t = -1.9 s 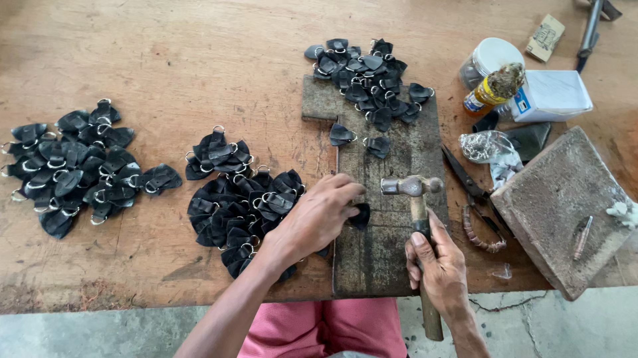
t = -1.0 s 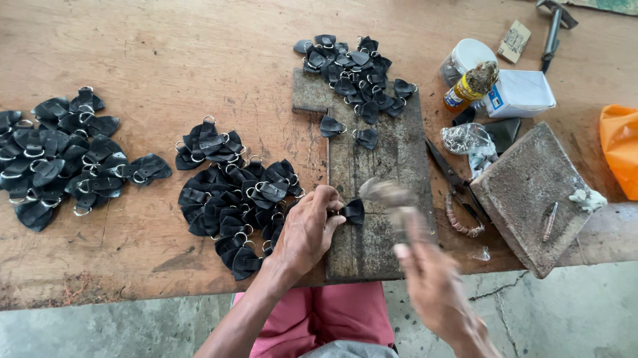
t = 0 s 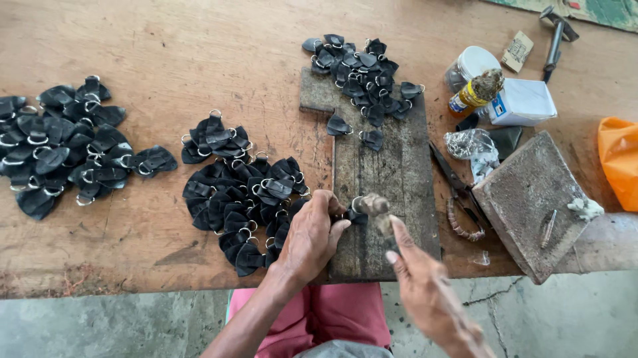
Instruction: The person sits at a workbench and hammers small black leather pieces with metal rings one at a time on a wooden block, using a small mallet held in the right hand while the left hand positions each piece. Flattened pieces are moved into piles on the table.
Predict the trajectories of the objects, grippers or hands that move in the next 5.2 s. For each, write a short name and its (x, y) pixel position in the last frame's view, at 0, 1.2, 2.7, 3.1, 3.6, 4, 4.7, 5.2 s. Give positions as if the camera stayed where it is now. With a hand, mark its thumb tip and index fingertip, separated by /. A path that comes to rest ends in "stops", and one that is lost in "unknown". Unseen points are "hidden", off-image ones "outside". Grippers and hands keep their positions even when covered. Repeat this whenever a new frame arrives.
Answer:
ball-peen hammer: (391, 234) (411, 209) (412, 208) (412, 243) (475, 243) (426, 238) (490, 265) (423, 214)
black leather piece with ring: (356, 215) hidden (354, 114) stops
left hand: (346, 222)/(332, 203) (346, 144)/(378, 106) (346, 224)/(356, 207) (350, 231)/(350, 217) (346, 233)/(337, 212) (346, 231)/(334, 214) (347, 233)/(335, 213) (348, 234)/(353, 218)
right hand: (391, 258)/(400, 209) (409, 223)/(414, 197) (411, 223)/(415, 194) (410, 262)/(414, 225) (466, 273)/(484, 225) (428, 262)/(435, 222) (458, 282)/(488, 234) (416, 233)/(427, 200)

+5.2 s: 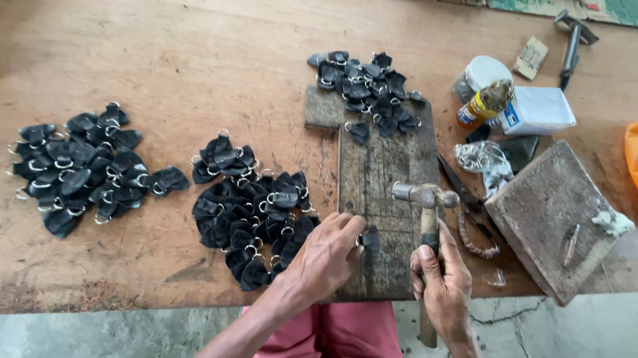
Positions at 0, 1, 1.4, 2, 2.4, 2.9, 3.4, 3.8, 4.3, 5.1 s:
ball-peen hammer: (430, 231) (421, 225) (421, 226) (436, 243) (408, 259) (416, 272) (394, 261) (398, 259) (425, 228) (422, 228)
black leather piece with ring: (368, 240) (357, 144) stops
black leather piece with ring: hidden (359, 224) (359, 230) (365, 230) (365, 239) (363, 236) (363, 238) (363, 240) (361, 151) (361, 151)
left hand: (353, 251)/(357, 235) (356, 213)/(343, 206) (337, 222)/(354, 213) (354, 241)/(351, 216) (355, 249)/(349, 221) (355, 250)/(347, 221) (354, 250)/(342, 220) (353, 250)/(343, 222) (307, 176)/(317, 168) (361, 233)/(361, 218)
right hand: (422, 251)/(434, 216) (418, 243)/(422, 212) (418, 243)/(423, 212) (435, 266)/(443, 227) (412, 277)/(420, 237) (407, 298)/(416, 251) (408, 283)/(410, 257) (400, 281)/(411, 238) (422, 244)/(429, 213) (421, 244)/(426, 214)

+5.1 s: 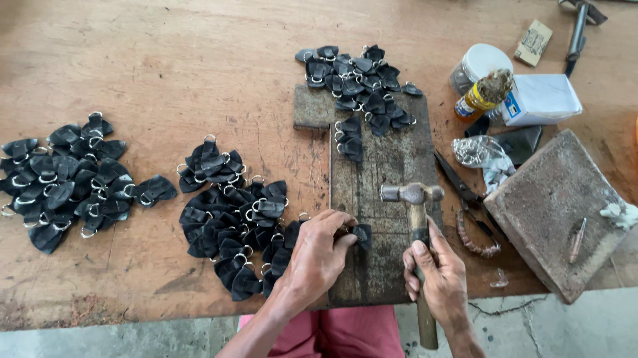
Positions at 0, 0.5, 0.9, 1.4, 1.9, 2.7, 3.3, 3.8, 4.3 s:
ball-peen hammer: (419, 229) (430, 256) (415, 255) (409, 268) (388, 261) (419, 230) (419, 229) (421, 229) (424, 239)
black leather piece with ring: (360, 237) (359, 239) (358, 242) (356, 239) (357, 242) (347, 113) hidden hidden hidden
black leather piece with ring: hidden hidden hidden hidden hidden hidden (309, 233) (350, 227) (355, 242)
left hand: (353, 237)/(352, 222) (349, 252)/(350, 228) (346, 250)/(342, 217) (346, 250)/(336, 214) (342, 248)/(330, 212) (357, 143)/(359, 150) (300, 236)/(314, 222) (360, 233)/(355, 220) (343, 249)/(346, 226)
right hand: (417, 247)/(422, 213) (433, 282)/(437, 237) (409, 285)/(422, 242) (406, 300)/(408, 292) (392, 289)/(401, 241) (418, 249)/(422, 216) (417, 249)/(422, 213) (418, 248)/(423, 215) (422, 258)/(429, 221)

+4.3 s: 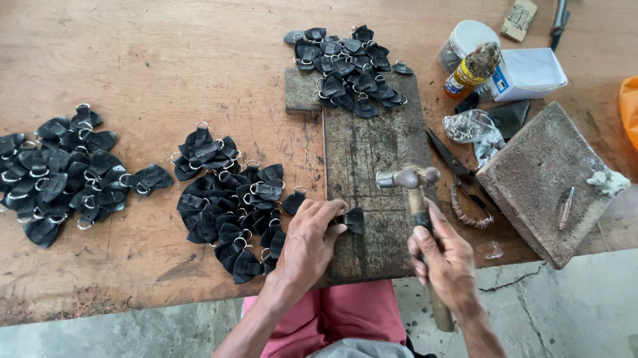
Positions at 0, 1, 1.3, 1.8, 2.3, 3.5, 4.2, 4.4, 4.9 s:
ball-peen hammer: (420, 214) (442, 241) (391, 234) (500, 260) (432, 239) (412, 206) (457, 220) (477, 232) (483, 251)
black leather piece with ring: (353, 220) (358, 218) (359, 222) (359, 218) (359, 218) (345, 121) stops
black leather piece with ring: (293, 202) (293, 202) (293, 202) (293, 202) (293, 202) (343, 187) (358, 213) stops
left hand: (341, 228)/(343, 205) (347, 234)/(333, 183) (344, 231)/(331, 180) (347, 231)/(325, 185) (347, 230)/(325, 192) (321, 185)/(328, 183) (347, 222)/(347, 204) (348, 226)/(340, 196) (349, 230)/(332, 195)
right hand: (418, 231)/(424, 196) (434, 265)/(456, 219) (391, 260)/(398, 220) (488, 274)/(499, 238) (431, 262)/(448, 213) (411, 225)/(416, 192) (454, 249)/(467, 201) (466, 252)/(482, 210) (468, 274)/(505, 227)

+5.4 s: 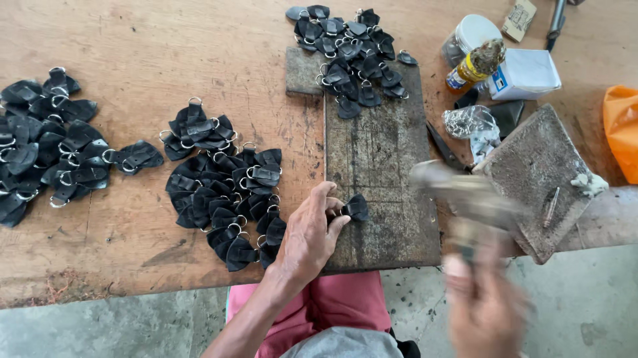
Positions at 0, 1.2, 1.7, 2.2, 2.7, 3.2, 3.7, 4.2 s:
ball-peen hammer: (471, 241) (421, 194) (421, 197) (425, 196) (426, 193) (425, 194) (420, 217) (405, 240)
black leather piece with ring: (355, 208) (308, 116) (341, 74) hidden hidden hidden hidden hidden
black leather piece with ring: hidden hidden hidden hidden (280, 166) (343, 188) (354, 203) (352, 208)
left hand: (346, 219)/(332, 185) (288, 137)/(288, 127) (345, 86)/(337, 63) (358, 97)/(369, 70) (282, 152)/(275, 150) (339, 168)/(345, 161) (347, 217)/(352, 205) (344, 225)/(339, 194)
right hand: (451, 258)/(481, 213) (421, 214)/(428, 184) (419, 215)/(425, 186) (423, 213)/(429, 184) (423, 211)/(429, 180) (423, 211)/(429, 180) (418, 238)/(427, 201) (409, 271)/(415, 234)

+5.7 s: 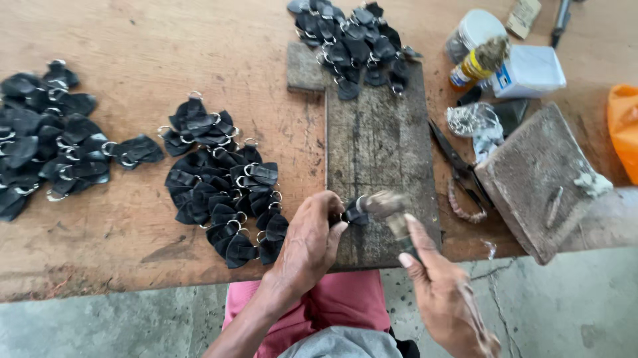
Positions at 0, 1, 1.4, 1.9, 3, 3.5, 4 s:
ball-peen hammer: (402, 234) (424, 197) (432, 197) (438, 198) (422, 194) stops
black leather piece with ring: (355, 212) (346, 103) stops
black leather piece with ring: hidden hidden hidden hidden (323, 193) (354, 202) (357, 195)
pile of black leather pieces with rings: (221, 179) (227, 168) (250, 155) (268, 164) stops
left hand: (341, 224)/(337, 201) (303, 222)/(263, 160) (251, 149)/(204, 96) (233, 161)/(192, 120) (318, 184)/(330, 173) (360, 188)/(361, 185) (345, 209)/(352, 191)
right hand: (403, 264)/(413, 217) (422, 214)/(426, 183) (428, 215)/(436, 183) (433, 216)/(438, 189) (418, 211)/(423, 179) stops

